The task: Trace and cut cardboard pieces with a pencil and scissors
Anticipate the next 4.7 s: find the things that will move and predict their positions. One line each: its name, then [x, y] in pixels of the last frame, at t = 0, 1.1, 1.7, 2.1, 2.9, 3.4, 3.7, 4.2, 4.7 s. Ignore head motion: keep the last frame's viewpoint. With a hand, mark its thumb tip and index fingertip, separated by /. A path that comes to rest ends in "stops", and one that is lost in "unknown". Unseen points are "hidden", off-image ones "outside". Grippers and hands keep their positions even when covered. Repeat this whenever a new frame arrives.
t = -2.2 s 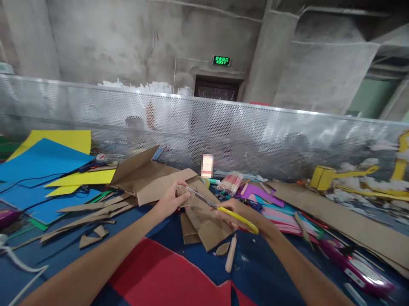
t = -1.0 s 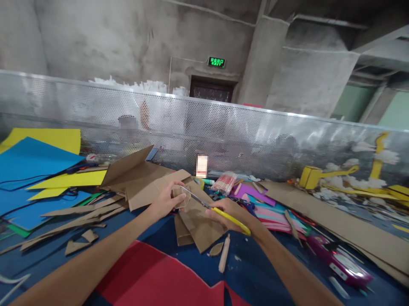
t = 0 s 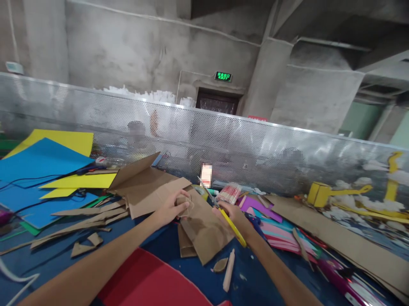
scissors with yellow and red handles: [222, 212] [216, 234] [215, 234] [215, 233] [217, 232] [219, 232] [216, 235] [220, 240] [220, 231]
small cardboard polygon: [185, 206] [197, 212] [202, 208] [204, 209] [203, 212] [206, 220] [199, 213] [198, 221] [198, 224]
left hand: [192, 202]/[189, 198] [197, 216]/[198, 205] [196, 214]/[196, 200] [196, 216]/[197, 199] [196, 213]/[198, 206] [199, 223]/[200, 219] [196, 212]/[194, 211] [197, 223]/[195, 223] [195, 225]/[196, 221]
right hand: [214, 210]/[217, 215] [207, 222]/[200, 204] [204, 222]/[205, 198] [206, 221]/[205, 199] [210, 223]/[206, 204] [216, 221]/[207, 211] [206, 222]/[201, 212] [203, 229]/[198, 217] [258, 229]/[264, 230]

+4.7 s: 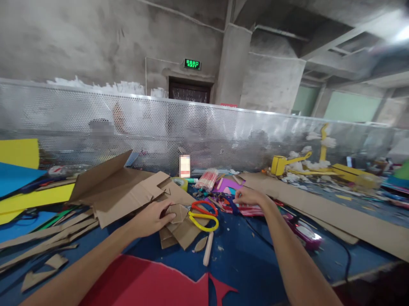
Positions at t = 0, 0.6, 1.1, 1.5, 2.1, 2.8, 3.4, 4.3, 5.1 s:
scissors with yellow and red handles: [198, 214] [198, 214] [198, 214] [198, 214] [193, 213] [205, 221] stops
small cardboard polygon: [177, 213] [177, 214] [177, 214] [178, 211] [154, 195] [154, 191] [161, 206] [157, 189] [153, 185]
left hand: [174, 215]/[175, 211] [174, 215]/[176, 210] [175, 215]/[176, 210] [173, 211]/[177, 206] [148, 191]/[148, 192] [148, 186]/[147, 190] [164, 202]/[167, 201] [155, 185]/[153, 188] [149, 183]/[149, 185]
right hand: [233, 204]/[238, 204] [236, 210]/[240, 209] [233, 211]/[242, 209] [222, 198]/[225, 198] [186, 210]/[186, 203] [192, 207]/[190, 204] [155, 192]/[157, 185] [163, 176]/[165, 177] [170, 195]/[165, 196]

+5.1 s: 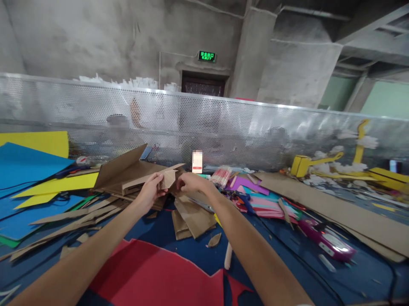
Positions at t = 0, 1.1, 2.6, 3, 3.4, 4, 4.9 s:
small cardboard polygon: [168, 178] [169, 180] [173, 191] [169, 185] [170, 185] [178, 197] [172, 176]
large L-shaped cardboard sheet: [185, 192] [186, 192] [190, 189] [186, 183] [184, 173] [190, 187] [191, 185]
left hand: [165, 177]/[165, 179] [166, 177]/[164, 180] [173, 185]/[171, 188] [169, 180]/[165, 183] [168, 176]/[165, 181] [178, 185]/[175, 190] [172, 178]/[171, 167]
right hand: [184, 190]/[178, 190] [179, 204]/[173, 200] [199, 188]/[205, 189] [191, 178]/[194, 181] [196, 188]/[190, 181] [199, 160]/[193, 164] [199, 165]/[194, 159]

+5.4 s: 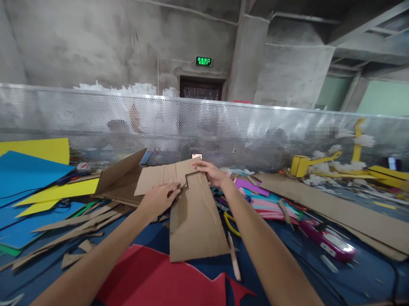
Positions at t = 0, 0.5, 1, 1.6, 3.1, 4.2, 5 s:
small cardboard polygon: [175, 183] [176, 182] [176, 179] [174, 175] [191, 196] [189, 199] [190, 204]
large L-shaped cardboard sheet: [190, 189] [190, 188] [190, 188] [181, 185] [189, 211] [191, 214] [191, 216]
left hand: [178, 191]/[179, 185] [177, 188]/[179, 182] [177, 188]/[179, 179] [172, 181]/[175, 173] [190, 207]/[194, 195] [186, 211]/[192, 198] [184, 213]/[192, 204]
right hand: [197, 170]/[193, 166] [196, 168]/[193, 164] [198, 167]/[195, 162] [203, 176]/[199, 162] [201, 203]/[193, 193] [196, 209]/[192, 196] [200, 206]/[189, 200]

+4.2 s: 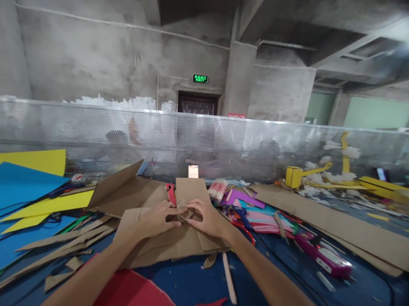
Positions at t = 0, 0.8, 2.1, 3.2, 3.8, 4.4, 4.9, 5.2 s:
pale pink pencil: [229, 275] [229, 275] [211, 202] [191, 207] [195, 201] stops
left hand: [180, 224]/[187, 210] [177, 227]/[186, 217] [167, 222]/[187, 217] [181, 205]/[178, 207] [182, 203]/[180, 202] [188, 206]/[188, 203] [190, 209]/[189, 204] [191, 211]/[190, 204]
right hand: [189, 222]/[186, 208] [194, 219]/[184, 212] [216, 208]/[210, 214] [191, 224]/[187, 207] [193, 217]/[190, 203] [197, 215]/[191, 205] stops

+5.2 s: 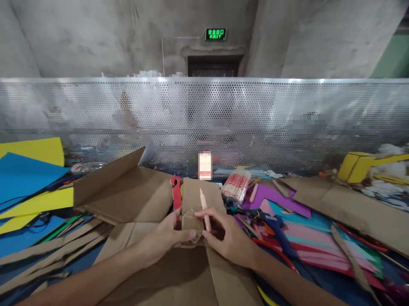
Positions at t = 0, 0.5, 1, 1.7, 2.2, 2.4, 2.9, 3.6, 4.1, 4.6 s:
pale pink pencil: [205, 211] [205, 211] [205, 210] [216, 198] [215, 196] [212, 199] [209, 203] [211, 202] [213, 204] [214, 205]
left hand: [197, 234]/[198, 215] [194, 223]/[196, 211] [195, 226]/[198, 220] [195, 223]/[185, 196] [195, 222]/[192, 222] stops
right hand: [207, 234]/[198, 218] [209, 233]/[198, 219] [209, 234]/[199, 219] [214, 199]/[212, 197] [211, 191]/[213, 197] [206, 198]/[204, 203] [203, 203]/[200, 207] [206, 202]/[206, 208] [206, 209]/[205, 217] [207, 209]/[207, 217]

